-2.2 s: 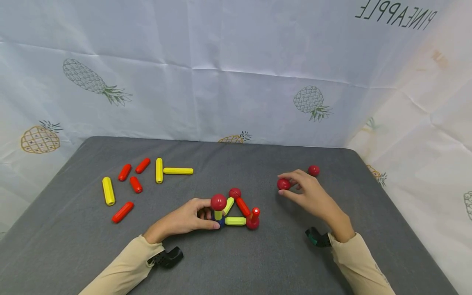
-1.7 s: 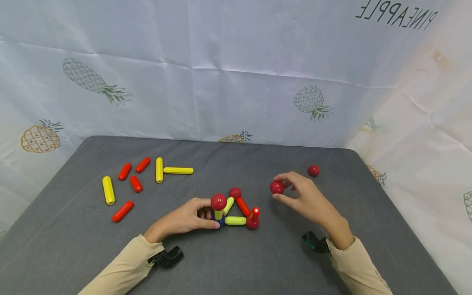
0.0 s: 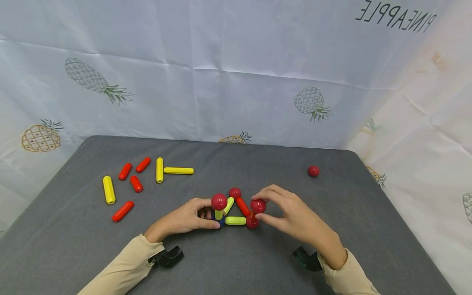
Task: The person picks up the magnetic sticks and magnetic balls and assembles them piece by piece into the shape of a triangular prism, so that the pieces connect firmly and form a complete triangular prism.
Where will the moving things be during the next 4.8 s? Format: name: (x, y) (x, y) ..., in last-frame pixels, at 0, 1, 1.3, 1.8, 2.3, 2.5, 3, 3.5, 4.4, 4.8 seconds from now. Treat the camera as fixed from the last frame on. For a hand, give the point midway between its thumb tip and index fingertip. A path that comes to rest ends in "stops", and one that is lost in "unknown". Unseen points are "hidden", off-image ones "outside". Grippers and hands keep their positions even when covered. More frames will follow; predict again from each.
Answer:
long yellow magnetic stick: (179, 170) (179, 170) (179, 170) (179, 170) (179, 170) (182, 170) (182, 170) (186, 173) (192, 181) (193, 192)
left hand: (219, 223) (216, 218) (210, 210) (201, 195) (190, 176) (188, 174) (186, 173) (189, 174) (197, 178) (200, 185)
right hand: (255, 213) (250, 225) stops

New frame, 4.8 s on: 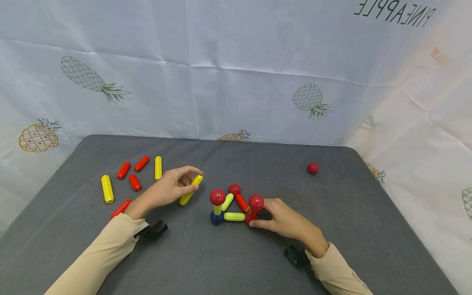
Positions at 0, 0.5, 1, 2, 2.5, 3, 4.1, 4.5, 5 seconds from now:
long yellow magnetic stick: (191, 190) (196, 198) (197, 203) (212, 221) (219, 227) (227, 222) (235, 212) (236, 208) (236, 208)
left hand: (198, 183) (199, 189) (199, 195) (206, 221) (217, 228) (222, 228) (225, 208) (223, 205) (211, 202)

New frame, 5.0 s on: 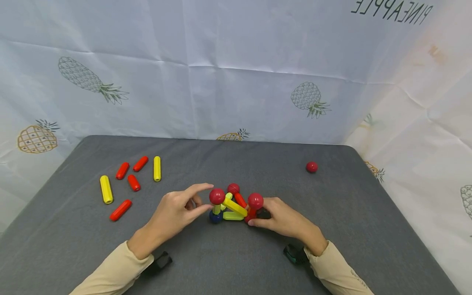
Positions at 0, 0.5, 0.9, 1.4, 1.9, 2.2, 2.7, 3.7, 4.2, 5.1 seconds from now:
long red magnetic stick: (120, 210) (120, 210) (120, 210) (120, 210) (120, 210) (120, 210) (122, 209) (138, 206) (155, 202) (186, 186)
left hand: (210, 202) (192, 201) (182, 200) (164, 202) (149, 206) (142, 207) (133, 211) (143, 208) (159, 202) (190, 189)

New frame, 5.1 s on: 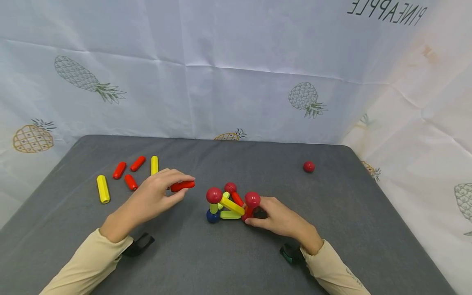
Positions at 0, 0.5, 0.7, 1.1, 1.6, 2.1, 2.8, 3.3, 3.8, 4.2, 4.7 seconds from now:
magnetic stick and ball frame: (231, 205) (230, 206) (230, 205) (231, 206) (232, 208) (233, 209) (234, 204) (236, 203) (240, 200) stops
red magnetic ball: (252, 199) (252, 199) (252, 199) (252, 199) (252, 199) (252, 199) (255, 195) (258, 190) (261, 184) stops
long yellow magnetic stick: (232, 206) (232, 206) (232, 206) (232, 206) (232, 206) (232, 206) (236, 205) (238, 202) (244, 199) stops
long red magnetic stick: (182, 185) (199, 182) (206, 182) (223, 187) (234, 193) (233, 198) (236, 195) (240, 193) (245, 189) stops
left hand: (187, 188) (203, 184) (211, 186) (229, 191) (239, 199) (239, 204) (221, 190) (205, 190) (193, 185) (185, 182) (172, 177)
right hand: (244, 221) (243, 221) (243, 220) (243, 220) (244, 219) (243, 219) (245, 212) (249, 209) (256, 204) (256, 211) (238, 224)

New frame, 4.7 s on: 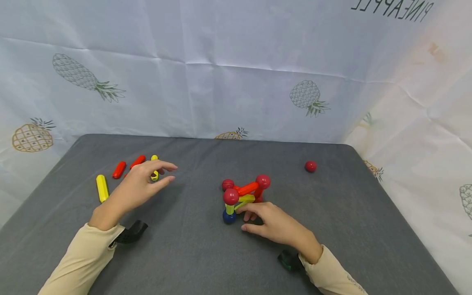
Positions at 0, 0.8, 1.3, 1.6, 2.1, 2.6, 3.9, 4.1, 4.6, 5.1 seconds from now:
magnetic stick and ball frame: (242, 200) (241, 200) (238, 201) (238, 203) (237, 203) (235, 203) (231, 205) stops
red magnetic ball: (263, 182) (261, 181) (257, 177) (254, 176) (253, 176) (250, 176) (241, 175) stops
short red magnetic stick: (130, 183) (130, 183) (130, 183) (130, 183) (135, 188) (157, 186) (191, 194) (194, 197) (206, 201) (210, 203)
left hand: (172, 177) (156, 177) (145, 180) (138, 185) (136, 190) (160, 190) (194, 196) (197, 198) (208, 205) (211, 206)

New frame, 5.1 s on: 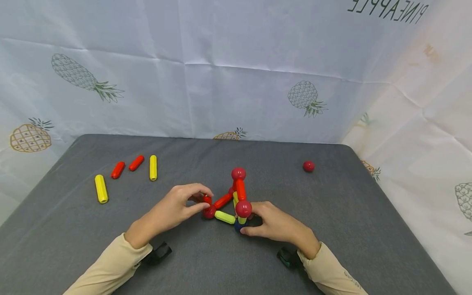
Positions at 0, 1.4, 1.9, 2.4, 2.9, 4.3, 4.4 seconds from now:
red magnetic ball: (238, 175) (227, 170) stops
long red magnetic stick: (241, 190) (238, 181) stops
short red magnetic stick: (208, 202) (214, 210) stops
left hand: (209, 206) (215, 220) stops
right hand: (238, 228) (247, 213) (262, 198) (285, 181) (298, 171) (304, 169) (301, 169)

